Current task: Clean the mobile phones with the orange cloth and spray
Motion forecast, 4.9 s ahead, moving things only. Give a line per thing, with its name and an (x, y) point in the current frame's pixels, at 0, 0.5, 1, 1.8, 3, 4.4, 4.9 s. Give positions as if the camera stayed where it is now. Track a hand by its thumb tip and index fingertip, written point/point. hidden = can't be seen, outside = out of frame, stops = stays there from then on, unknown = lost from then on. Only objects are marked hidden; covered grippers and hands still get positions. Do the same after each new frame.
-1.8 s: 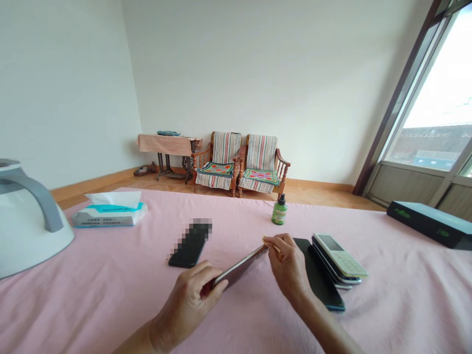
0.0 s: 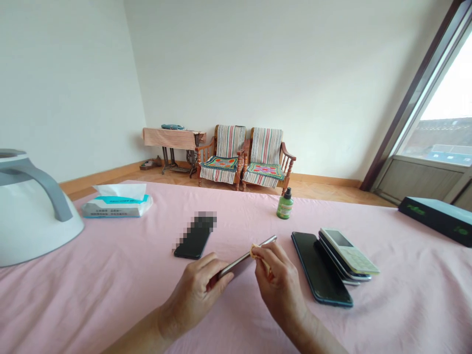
orange cloth: (256, 251) (260, 248) (262, 249) (234, 259) (249, 249) (260, 248) (260, 248)
left hand: (230, 272)/(233, 273) (229, 271)/(232, 274) (229, 274)/(228, 284) stops
right hand: (262, 256)/(253, 253) (263, 257)/(253, 251) (266, 253)/(256, 247) (239, 276)/(224, 267) (255, 262)/(242, 254) (263, 256)/(253, 252) (264, 257)/(254, 253)

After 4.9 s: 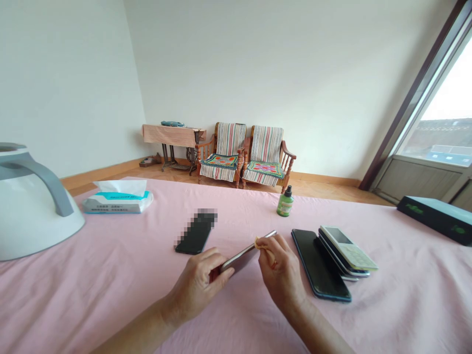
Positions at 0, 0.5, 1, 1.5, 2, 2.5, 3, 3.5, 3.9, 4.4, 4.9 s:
orange cloth: (260, 245) (261, 248) (284, 247) (267, 250) (246, 248) (236, 253) (227, 256) (263, 251) (283, 263) (279, 270) (281, 268)
left hand: (230, 267)/(225, 279) (231, 267)/(226, 278) (224, 254)/(218, 267) (223, 254)/(220, 264) (231, 261)/(223, 272) (235, 267)/(225, 277) (235, 266)/(228, 276) (232, 264)/(223, 277) (230, 262)/(217, 277) (230, 261)/(220, 276) (231, 264)/(231, 264)
right hand: (265, 253)/(254, 250) (263, 252)/(254, 249) (281, 245)/(275, 240) (271, 254)/(261, 248) (252, 261)/(238, 253) (241, 270)/(226, 263) (234, 275)/(219, 270) (266, 255)/(254, 247) (283, 242)/(279, 237) (280, 247)/(274, 244) (278, 242)/(275, 242)

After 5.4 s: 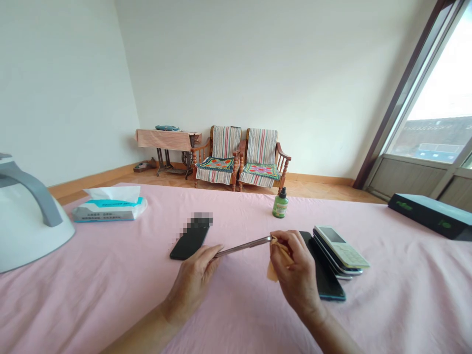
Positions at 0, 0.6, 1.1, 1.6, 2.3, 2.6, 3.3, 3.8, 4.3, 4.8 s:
rose-gold smartphone: (243, 247) (240, 255) (237, 258) (236, 260) (235, 259) (235, 258) (234, 258) (235, 257) (235, 257) (240, 265)
orange cloth: (277, 262) (256, 266) (249, 273) (266, 269) (251, 263) (245, 269) (262, 264) (266, 262) (266, 260) (262, 301)
left hand: (221, 258)/(227, 247) (229, 265)/(235, 254) (229, 274)/(238, 260) (227, 274)/(234, 259) (227, 272)/(236, 259) (227, 275)/(236, 260) (229, 272)/(235, 260) (225, 271)/(231, 258) (226, 274)/(234, 260) (232, 284)/(242, 272)
right hand: (275, 246)/(271, 240) (261, 269)/(250, 255) (256, 281)/(243, 266) (267, 259)/(262, 255) (257, 279)/(244, 268) (253, 286)/(239, 275) (263, 272)/(253, 268) (269, 267)/(261, 262) (270, 261)/(262, 256) (255, 262)/(255, 261)

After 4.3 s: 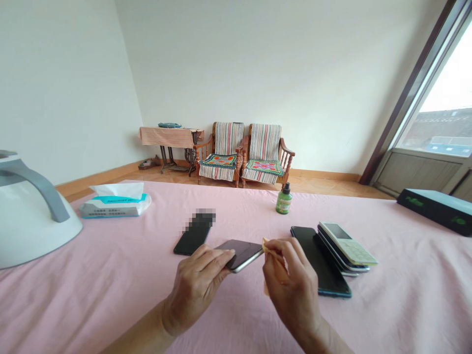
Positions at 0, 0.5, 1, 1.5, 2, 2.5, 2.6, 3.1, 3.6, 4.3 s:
rose-gold smartphone: (237, 253) (242, 261) (242, 264) (246, 257) (242, 260) (244, 257) stops
orange cloth: (269, 257) (264, 297) (265, 291) (250, 270) (263, 266) (235, 259) (231, 260) (231, 263) (249, 256) (260, 252)
left hand: (229, 270)/(236, 256) (235, 280)/(244, 268) (233, 289)/(244, 273) (238, 277)/(244, 276) (228, 272)/(231, 278) (230, 269)/(232, 273) (230, 270)/(230, 277) (230, 270)/(226, 281) (231, 269)/(237, 269) (230, 267)/(233, 271)
right hand: (273, 258)/(265, 253) (258, 258)/(258, 257) (258, 259)/(258, 260) (252, 270)/(240, 263) (262, 257)/(254, 256) (241, 274)/(224, 268) (240, 275)/(224, 271) (239, 277)/(225, 277) (256, 264)/(244, 262) (265, 258)/(254, 254)

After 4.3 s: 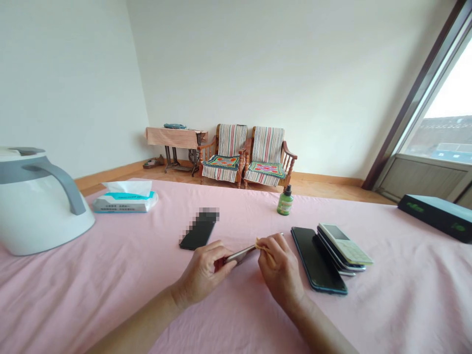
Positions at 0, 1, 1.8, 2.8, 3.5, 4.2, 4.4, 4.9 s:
rose-gold smartphone: (249, 253) (251, 249) (252, 247) (248, 249) (254, 247) (248, 249) (252, 254) (258, 265)
orange cloth: (262, 248) (277, 239) (282, 252) (247, 250) (282, 257) (287, 279) (301, 295) (315, 327)
left hand: (233, 260)/(236, 264) (235, 259)/(238, 262) (234, 259)/(235, 264) (237, 259)/(242, 257) (232, 253)/(233, 259) (228, 257)/(226, 230) (227, 255)/(225, 225) (243, 240)/(251, 225)
right hand: (266, 253)/(256, 249) (281, 242)/(272, 238) (284, 239)/(278, 235) (256, 256)/(244, 252) (287, 235)/(284, 233) (283, 253)/(280, 259) (287, 263)/(287, 268) (290, 292)/(292, 302)

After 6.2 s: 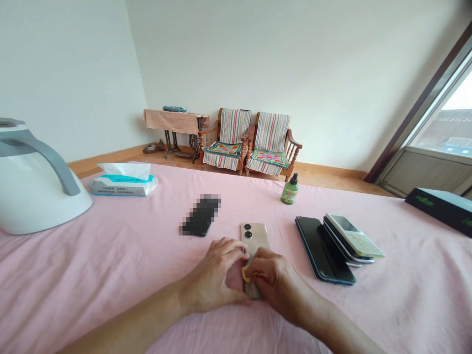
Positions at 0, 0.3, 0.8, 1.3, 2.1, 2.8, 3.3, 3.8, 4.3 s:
rose-gold smartphone: (257, 256) (256, 256) (257, 256) (257, 257) (257, 261) (257, 263) (257, 263) (258, 261) (252, 265)
orange cloth: (247, 273) (257, 287) (259, 289) (255, 290) (254, 249) (246, 243) (248, 248) (266, 246) (262, 263)
left hand: (251, 313)/(252, 264) (255, 306)/(251, 265) (256, 310)/(252, 263) (256, 307)/(252, 263) (253, 307)/(249, 284) (250, 304)/(243, 296) (250, 304)/(243, 295) (252, 307)/(252, 284) (251, 311)/(245, 285)
right hand: (260, 278)/(250, 293) (264, 292)/(254, 306) (276, 298)/(267, 312) (272, 303)/(257, 316) (262, 253)/(254, 259) (252, 247)/(242, 252) (255, 251)/(244, 258) (273, 249)/(262, 249) (273, 269)/(261, 273)

